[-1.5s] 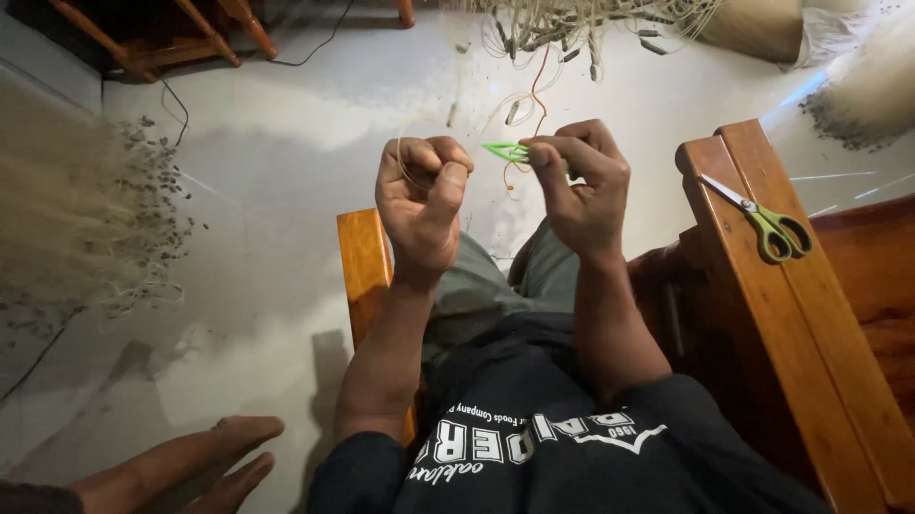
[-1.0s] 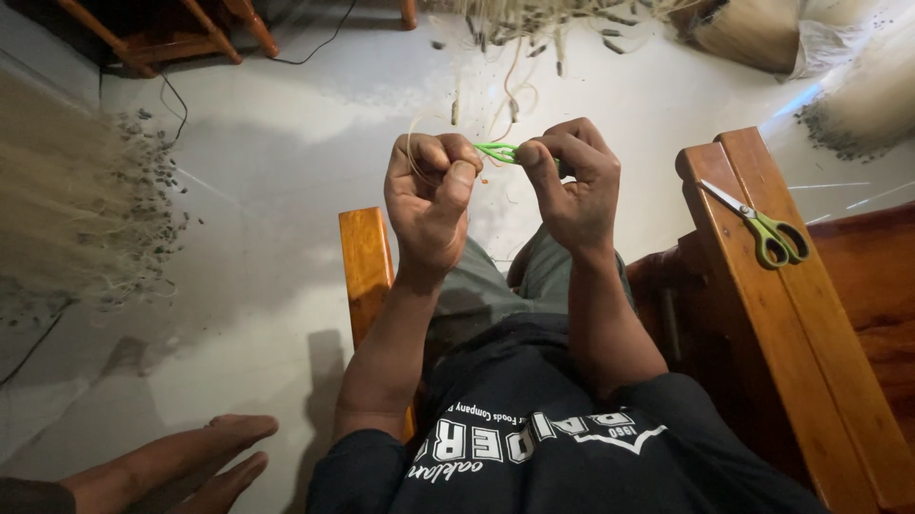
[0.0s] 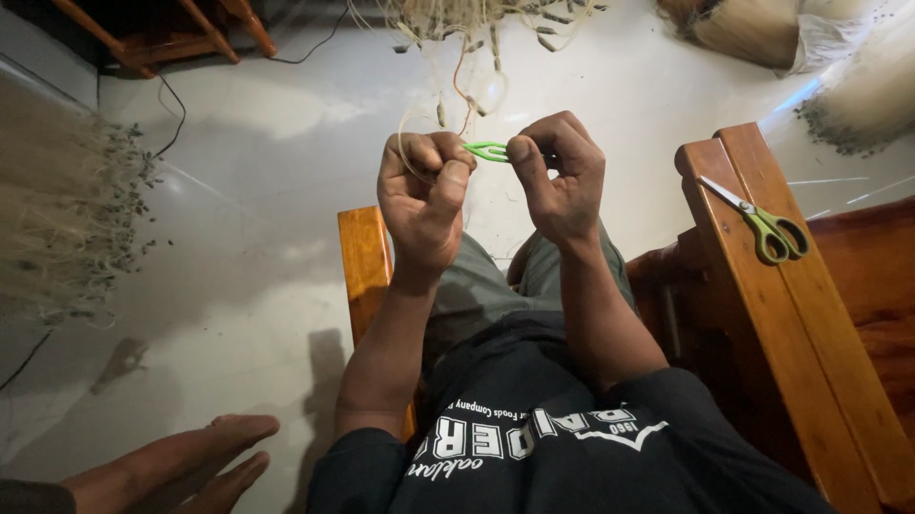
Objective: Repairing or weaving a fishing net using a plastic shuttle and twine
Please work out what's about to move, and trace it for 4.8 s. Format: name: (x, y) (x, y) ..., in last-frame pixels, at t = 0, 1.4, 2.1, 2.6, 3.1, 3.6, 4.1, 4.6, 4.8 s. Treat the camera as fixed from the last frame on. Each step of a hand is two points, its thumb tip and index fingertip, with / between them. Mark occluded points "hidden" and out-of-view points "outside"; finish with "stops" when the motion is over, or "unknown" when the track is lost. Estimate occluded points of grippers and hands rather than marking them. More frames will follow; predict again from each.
green plastic netting shuttle: (497, 151) (495, 172) (579, 150) (571, 215) (518, 260) (513, 275) (491, 274) (574, 232) (610, 240)
fishing net line with sinkers: (440, 109) (451, 112) (421, 103) (415, 89) (421, 96) (436, 96) (459, 96) (448, 56) (412, 75)
left hand: (466, 163)/(431, 168) (461, 157)/(436, 166) (445, 150)/(426, 155) (436, 132)/(420, 137) (428, 139)/(409, 147) (423, 144)/(401, 147) (458, 152)/(429, 155) (409, 136)/(386, 143) (387, 139)/(361, 146)
right hand: (514, 136)/(514, 148) (511, 185)/(497, 176) (561, 159)/(549, 144) (554, 237)/(542, 222) (504, 269)/(506, 290) (498, 286)/(507, 301) (487, 289)/(498, 297) (550, 249)/(549, 262) (577, 254)/(571, 259)

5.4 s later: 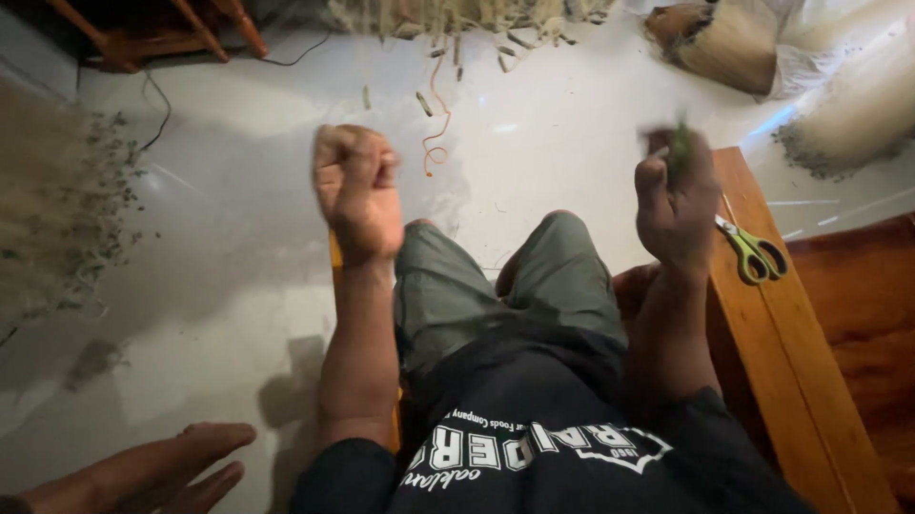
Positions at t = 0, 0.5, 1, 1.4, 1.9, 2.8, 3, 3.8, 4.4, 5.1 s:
green plastic netting shuttle: (679, 154) (481, 149) (482, 154) (445, 167) (698, 245) (500, 315) (530, 297) (527, 158) (491, 158) (700, 240)
fishing net line with sinkers: (407, 93) (428, 107) (460, 118) (470, 95) (451, 113) (396, 103) (398, 103) (444, 124) (455, 119) (423, 98)
left hand: (376, 140)/(359, 158) (415, 152)/(406, 176) (423, 153)/(420, 176) (426, 170)/(419, 176) (423, 146)/(426, 159) (411, 128)/(376, 158) (415, 132)/(383, 151) (402, 143)/(395, 168) (404, 141)/(412, 175) (398, 133)/(409, 153)
right hand: (648, 160)/(636, 156) (493, 147)/(493, 129) (495, 151)/(499, 136) (452, 204)/(473, 129) (684, 176)/(706, 201) (501, 329)/(515, 334) (536, 315)/(544, 319) (547, 156)/(550, 131) (505, 149)/(509, 143) (694, 201)/(653, 189)

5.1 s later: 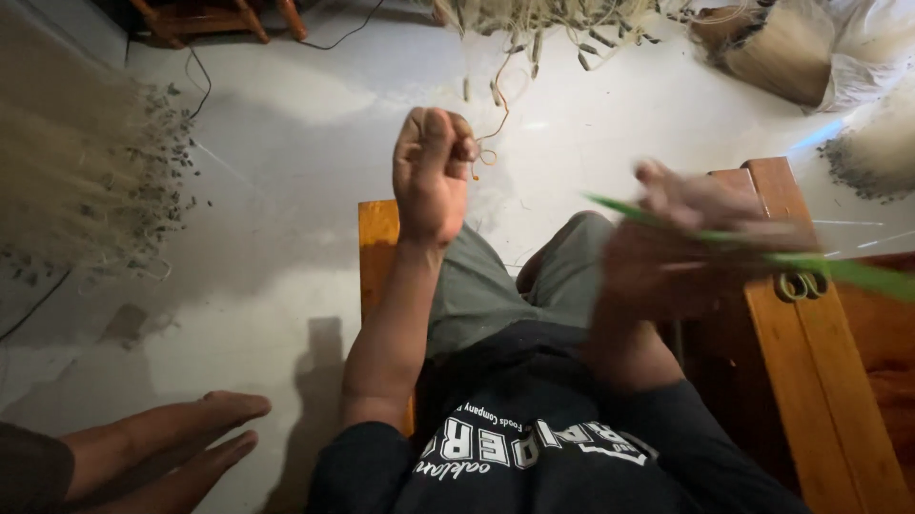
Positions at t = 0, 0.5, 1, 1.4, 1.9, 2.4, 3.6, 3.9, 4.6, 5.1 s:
green plastic netting shuttle: (743, 247) (566, 257) (520, 301) (564, 179) (528, 135) (818, 251) (525, 153) (514, 168) (687, 261) (579, 248)
fishing net line with sinkers: (466, 87) (433, 80) (435, 86) (436, 86) (496, 97) (505, 101) (469, 97) (475, 97) (460, 91) (439, 112)
left hand: (439, 121)/(447, 142) (392, 110)/(401, 127) (439, 110)/(412, 135) (398, 118)/(410, 138) (471, 139)/(472, 148) (465, 132)/(467, 137) (464, 181)/(442, 140) (456, 164)/(443, 143) (448, 143)/(425, 146) (401, 168)/(381, 160)
right hand: (739, 208)/(699, 191) (554, 277)/(552, 291) (516, 315)/(524, 322) (580, 187)/(555, 177) (547, 146)/(541, 132) (636, 196)/(633, 167) (541, 158)/(539, 155) (533, 171)/(537, 156) (671, 253)/(632, 214) (552, 260)/(546, 242)

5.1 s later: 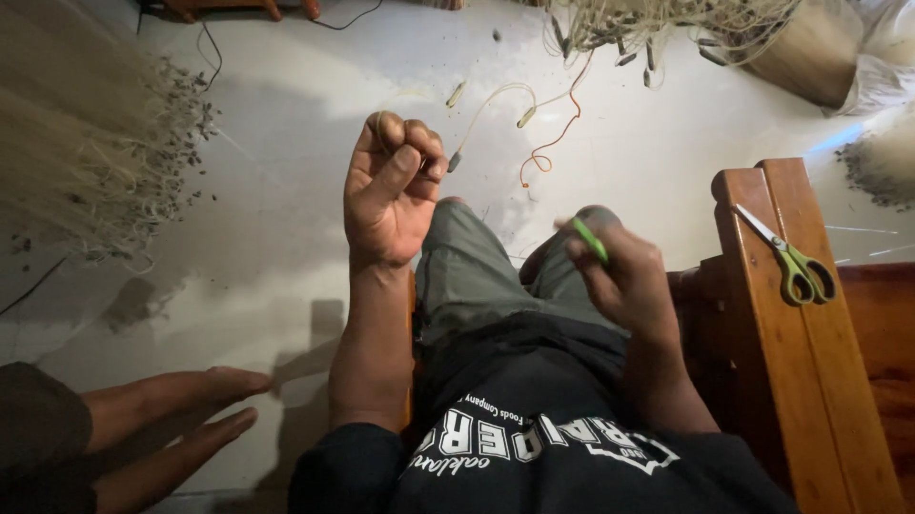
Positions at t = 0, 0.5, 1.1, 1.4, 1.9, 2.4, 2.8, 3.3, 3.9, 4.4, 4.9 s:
green plastic netting shuttle: (592, 241) (533, 342) (509, 349) (501, 356) (553, 335) (691, 344) (643, 352) (515, 130) (449, 142) (719, 177) (557, 268)
fishing net line with sinkers: (456, 94) (468, 99) (467, 95) (469, 98) (470, 102) (455, 110) (459, 111) (451, 98) (471, 87) (436, 70) (472, 86)
left hand: (414, 151)/(394, 141) (418, 153)/(413, 152) (447, 162)/(441, 158) (460, 167)/(449, 162) (439, 169)/(418, 162) (441, 176)/(402, 166) (416, 147)/(407, 158) (419, 125)/(412, 151) (463, 143)/(444, 147) (422, 120)/(420, 125) (462, 121)/(426, 134)
right hand: (563, 252)/(558, 233) (512, 337)/(493, 326) (492, 352)/(473, 340) (483, 358)/(468, 350) (532, 342)/(511, 339) (637, 358)/(595, 356) (578, 316)/(526, 279) (543, 116)/(545, 110) (466, 148)/(467, 111) (696, 200)/(683, 199) (544, 290)/(545, 306)

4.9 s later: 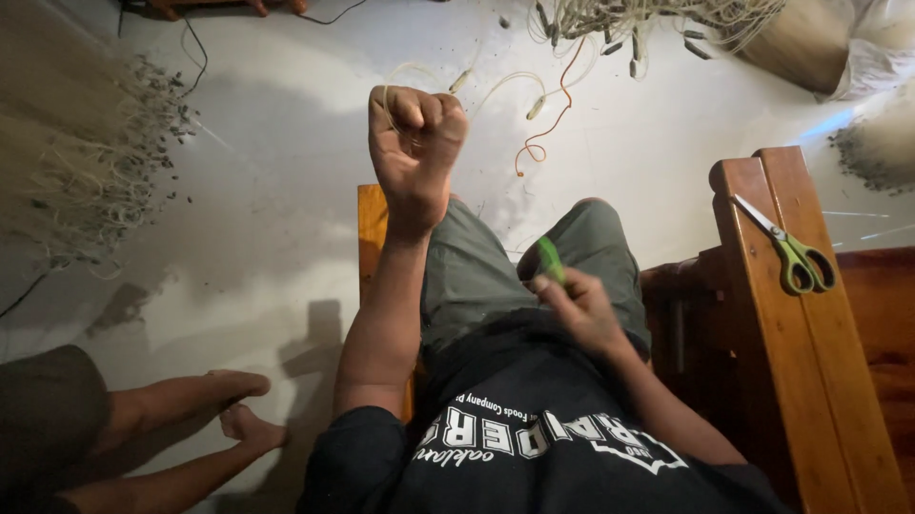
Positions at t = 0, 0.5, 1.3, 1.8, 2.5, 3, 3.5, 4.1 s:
green plastic netting shuttle: (552, 263) (551, 271) (631, 158) (609, 89) (611, 95) (582, 156) (566, 140) (506, 189)
fishing net line with sinkers: (460, 80) (495, 71) (476, 60) (466, 48) (496, 62) (517, 83) (535, 88) (551, 98)
left hand: (452, 116)/(415, 130) (456, 106)/(462, 98) (496, 135)/(465, 115) (488, 127)/(457, 105) (490, 137)/(468, 113) (493, 147)/(493, 128) (508, 161)/(509, 140) (538, 185)/(539, 155)
right hand: (539, 285)/(540, 301) (541, 288)/(532, 295) (597, 177)/(577, 171) (542, 110)/(537, 124) (555, 117)/(541, 132) (609, 158)/(610, 137) (592, 137)/(600, 123) (512, 190)/(530, 172)

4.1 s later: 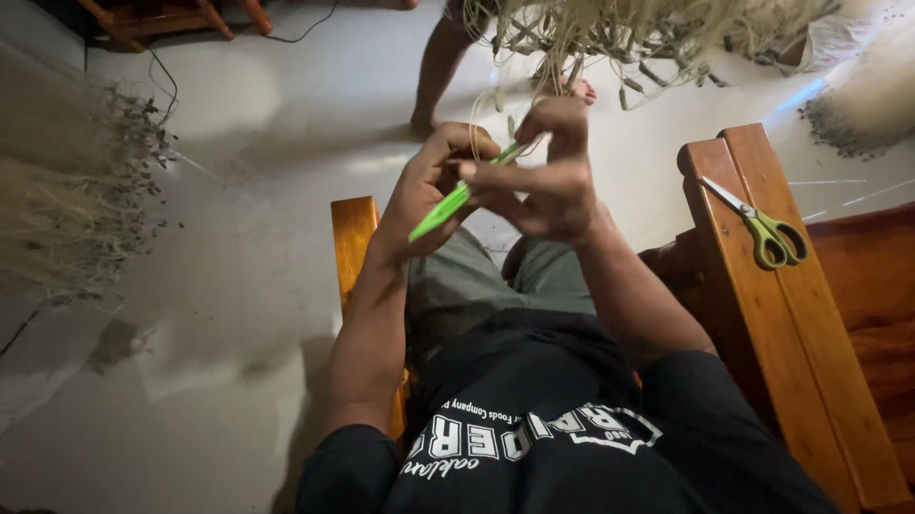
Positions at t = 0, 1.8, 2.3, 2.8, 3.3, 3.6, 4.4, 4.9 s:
green plastic netting shuttle: (466, 191) (414, 78) (447, 214) (567, 189) (526, 172) (527, 190) (482, 371) (473, 407)
fishing net line with sinkers: (499, 99) (342, 57) (442, 79) (506, 102) (533, 102) (503, 84) (462, 78) (487, 81)
left hand: (497, 184)/(494, 156) (355, 109)/(363, 109) (418, 129)/(414, 129) (444, 142)/(436, 131) (452, 153)/(446, 137) (458, 156)/(449, 141) (443, 141)/(430, 133) (450, 142)/(439, 133)
right hand: (473, 192)/(486, 173) (438, 51)/(451, 50) (450, 199)/(440, 216) (546, 214)/(561, 214) (479, 181)/(480, 191) (484, 202)/(486, 212) (447, 340)/(419, 316) (459, 372)/(413, 356)

